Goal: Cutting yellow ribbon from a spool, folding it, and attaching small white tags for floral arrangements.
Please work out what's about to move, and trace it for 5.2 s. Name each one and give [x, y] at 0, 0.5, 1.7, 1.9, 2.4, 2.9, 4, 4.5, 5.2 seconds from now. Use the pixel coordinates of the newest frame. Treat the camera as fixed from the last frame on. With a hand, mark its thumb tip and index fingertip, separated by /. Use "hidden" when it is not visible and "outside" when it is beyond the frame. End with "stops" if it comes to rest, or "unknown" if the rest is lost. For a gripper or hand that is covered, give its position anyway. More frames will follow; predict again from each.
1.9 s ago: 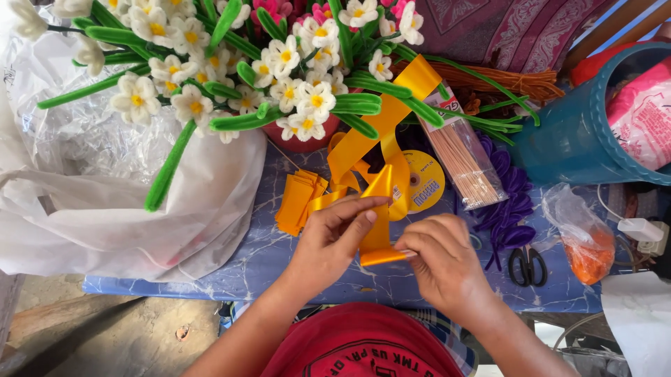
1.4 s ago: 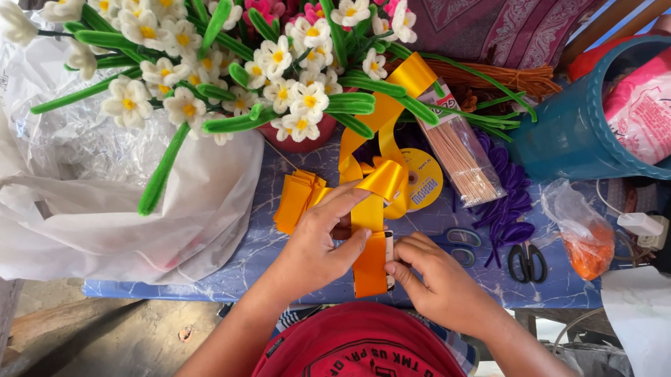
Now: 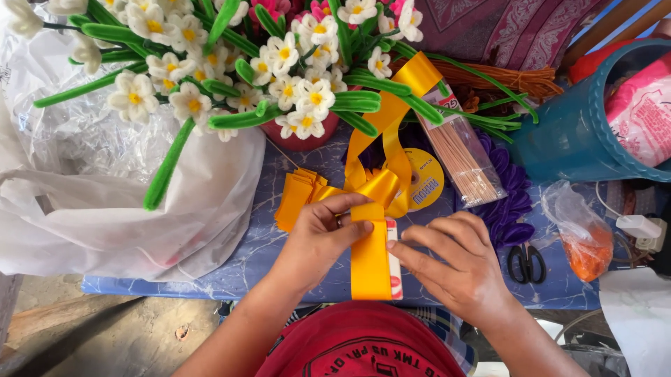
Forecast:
long yellow satin ribbon: [388, 168] [385, 167] [408, 146] [411, 152] [404, 160] [397, 169] [401, 175] stops
folded yellow ribbon bundle: [370, 260] [376, 255] [366, 257] [374, 258] [382, 269] [381, 261] [374, 262] [373, 259] [376, 247]
small white printed card: [393, 260] [398, 252] [386, 250] [394, 251] [405, 264] [400, 257] [397, 262] [395, 258] [399, 244]
left hand: [371, 224]/[373, 200] [381, 232]/[388, 204] [363, 227]/[368, 190] [369, 229]/[372, 193] [365, 208]/[380, 192] [371, 221]/[369, 189] [372, 217]/[381, 220] [366, 223]/[370, 202] [378, 226]/[369, 232]
right hand: [408, 252]/[393, 244] [392, 255]/[400, 270] [457, 151]/[455, 126] [412, 238]/[397, 225] [405, 264]/[400, 258] [397, 250]/[406, 265] [393, 259]/[402, 275] [412, 251]/[394, 239] [395, 251]/[407, 265]

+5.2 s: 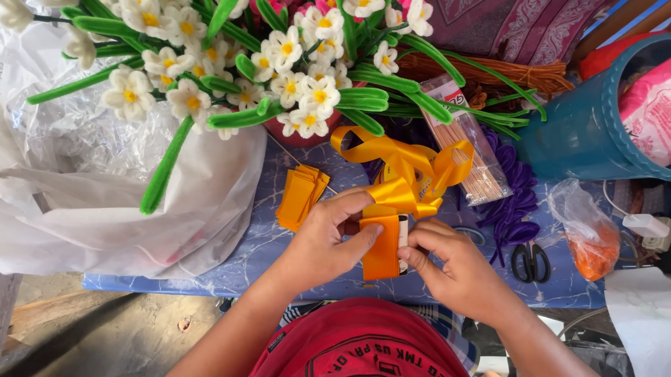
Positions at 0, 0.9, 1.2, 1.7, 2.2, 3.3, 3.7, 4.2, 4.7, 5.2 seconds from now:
long yellow satin ribbon: [409, 173] [404, 172] [399, 168] [390, 168] [388, 173] [384, 169] [375, 162] [375, 173] [387, 178] [392, 177]
folded yellow ribbon bundle: [380, 247] [385, 246] [379, 252] [376, 252] [382, 251] [359, 242] [324, 234] [330, 251] [341, 266] [343, 268]
small white printed card: [403, 244] [408, 243] [400, 252] [397, 250] [405, 252] [378, 242] [341, 235] [345, 257] [355, 275] [358, 280]
blue-handled scissors: [469, 237] hidden hidden hidden hidden [442, 243] [447, 249] [423, 261] [416, 267] [416, 269]
left hand: [381, 226]/[373, 232] [375, 206]/[371, 221] [382, 231]/[403, 186] [372, 223]/[388, 179] [380, 225]/[396, 198] [359, 223]/[373, 192] [325, 215]/[339, 183] [337, 231]/[362, 207] [347, 244]/[380, 222] [354, 250]/[382, 228]
right hand: [399, 251]/[410, 266] [406, 249]/[404, 252] [397, 241]/[410, 257] [404, 242]/[400, 225] [406, 253]/[402, 246] [467, 256]/[463, 234] [474, 269]/[461, 257] [446, 286]/[432, 284] [440, 289]/[426, 288] [442, 292]/[428, 292]

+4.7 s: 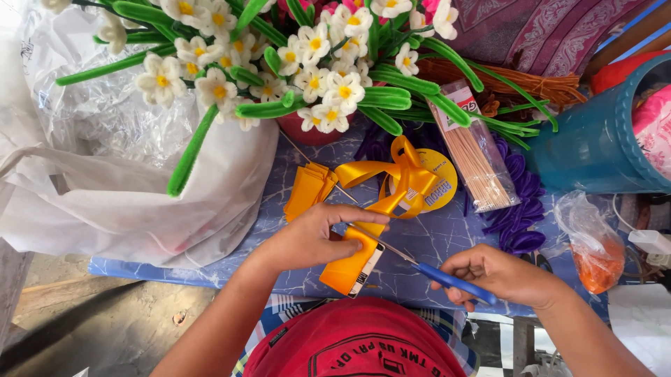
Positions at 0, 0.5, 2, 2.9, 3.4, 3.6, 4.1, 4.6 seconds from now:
long yellow satin ribbon: [398, 178] [404, 178] [390, 165] stops
folded yellow ribbon bundle: [348, 263] [350, 265] [395, 239] [364, 203] [339, 207] [346, 211] [320, 193] [331, 186]
small white printed card: [366, 270] [368, 276] hidden [401, 215] [456, 226] [455, 223] [471, 232] [471, 232]
blue-handled scissors: [421, 268] [421, 270] hidden hidden [422, 239] [422, 239] [411, 247] [401, 246]
left hand: [355, 242]/[389, 222] [362, 248]/[390, 228] [376, 227]/[395, 234] [358, 211]/[363, 213] [337, 216]/[342, 218] [347, 221]/[351, 224] [319, 206]/[328, 209] [327, 197]/[334, 197]
right hand: [444, 291]/[430, 290] [445, 295]/[432, 295] [405, 247]/[398, 240] [420, 207]/[426, 223] [457, 240]/[464, 241] [446, 245]/[455, 240] [426, 273]/[416, 264] [446, 277]/[392, 298]

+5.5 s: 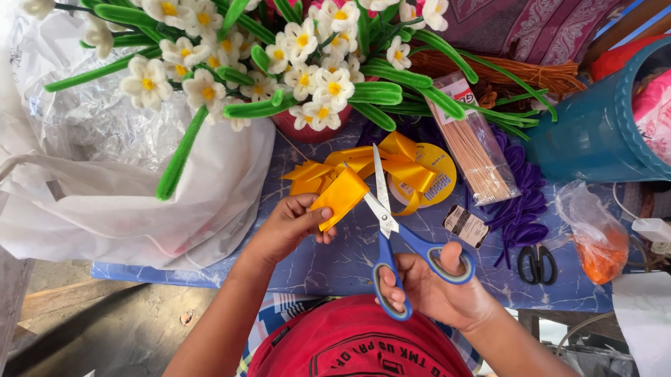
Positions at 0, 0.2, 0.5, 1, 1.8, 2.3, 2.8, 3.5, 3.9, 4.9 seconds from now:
folded yellow ribbon bundle: [340, 198] [335, 199] [339, 206] [359, 216] [384, 229] [361, 199] [323, 183] [337, 214] [327, 211] [337, 230]
blue-handled scissors: [394, 232] [391, 236] [389, 244] [397, 234] [423, 196] [414, 195] [379, 250] [381, 247] [379, 255] [378, 256]
left hand: [331, 214]/[335, 219] [326, 215]/[329, 221] [331, 221]/[333, 225] [347, 231]/[346, 235] [363, 231]/[361, 229] [358, 200]/[359, 189] [321, 182]/[329, 174] [336, 210]/[342, 212] [332, 208]/[340, 208] [335, 231]/[342, 231]
right hand: [458, 248]/[393, 285] [444, 256]/[399, 287] [433, 265]/[395, 293] [441, 254]/[403, 283] [394, 237]/[401, 218] [373, 231]/[383, 217] [399, 287]/[372, 297] [415, 270]/[391, 280] [404, 279]/[385, 299] [393, 281]/[381, 297]

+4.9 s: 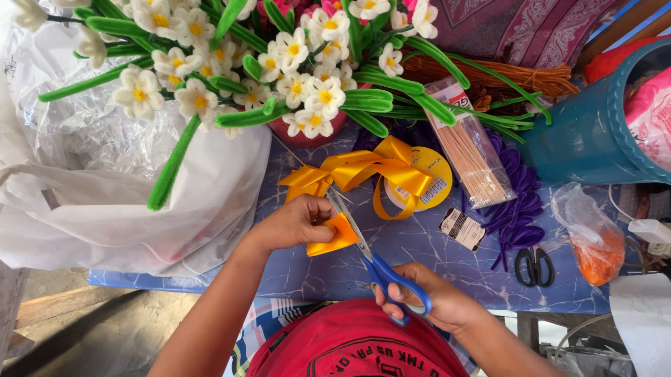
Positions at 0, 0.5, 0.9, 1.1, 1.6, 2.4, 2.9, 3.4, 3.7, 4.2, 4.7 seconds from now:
long yellow satin ribbon: [375, 164] [375, 164] [375, 164] [375, 164] [375, 164] [373, 165] [406, 165] [432, 174] [471, 288] [340, 243] [348, 236]
folded yellow ribbon bundle: [332, 236] [326, 206] [347, 214] [372, 226] [360, 234] [247, 238] [290, 201] [313, 201] stops
blue-handled scissors: [373, 262] [391, 250] [403, 249] [405, 251] [411, 255] [427, 266] stops
left hand: [332, 235]/[340, 234] [323, 205]/[330, 199] [347, 207]/[349, 212] [370, 217]/[372, 217] [356, 212]/[369, 218] [260, 213]/[278, 212] [304, 188]/[294, 184] [334, 190]/[319, 165] [389, 213]/[386, 172] [344, 224]/[356, 227] [377, 218]/[373, 208]
right hand: [390, 285]/[379, 301] [402, 276]/[406, 263] [411, 255]/[410, 252] [380, 226]/[381, 225] [382, 222]/[382, 231] [326, 187]/[320, 186] [471, 132]/[464, 129] [509, 176]/[514, 162] [608, 277]/[624, 253] [450, 188]/[456, 185] [431, 184]/[437, 183]

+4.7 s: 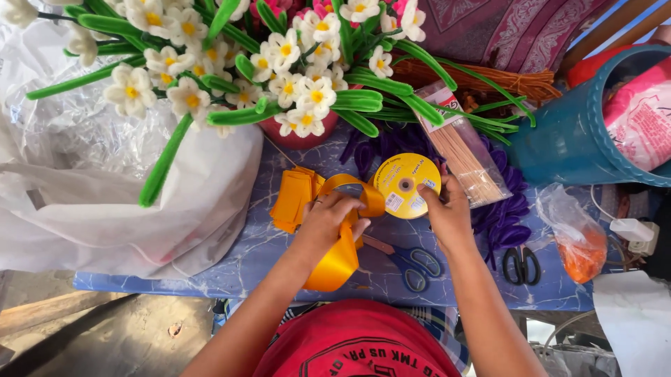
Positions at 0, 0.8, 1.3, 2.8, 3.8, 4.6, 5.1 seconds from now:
yellow ribbon spool: [407, 185] [420, 248] [399, 224] [355, 194] [442, 226] [406, 234] [431, 220]
long yellow satin ribbon: [338, 236] [338, 238] [315, 261] [430, 246] [346, 190] [335, 190] [349, 204]
left hand: [367, 219]/[363, 208] [381, 172]/[396, 157] [392, 232]/[376, 171] [350, 213]/[352, 199] [312, 194]/[328, 193] [398, 244]/[385, 196] [361, 212]/[359, 199]
right hand: [419, 185]/[426, 184] [427, 242]/[440, 175] [438, 200]/[432, 179] [447, 217]/[440, 222] [444, 240]/[481, 174] [416, 258]/[440, 175] [444, 230]/[477, 175]

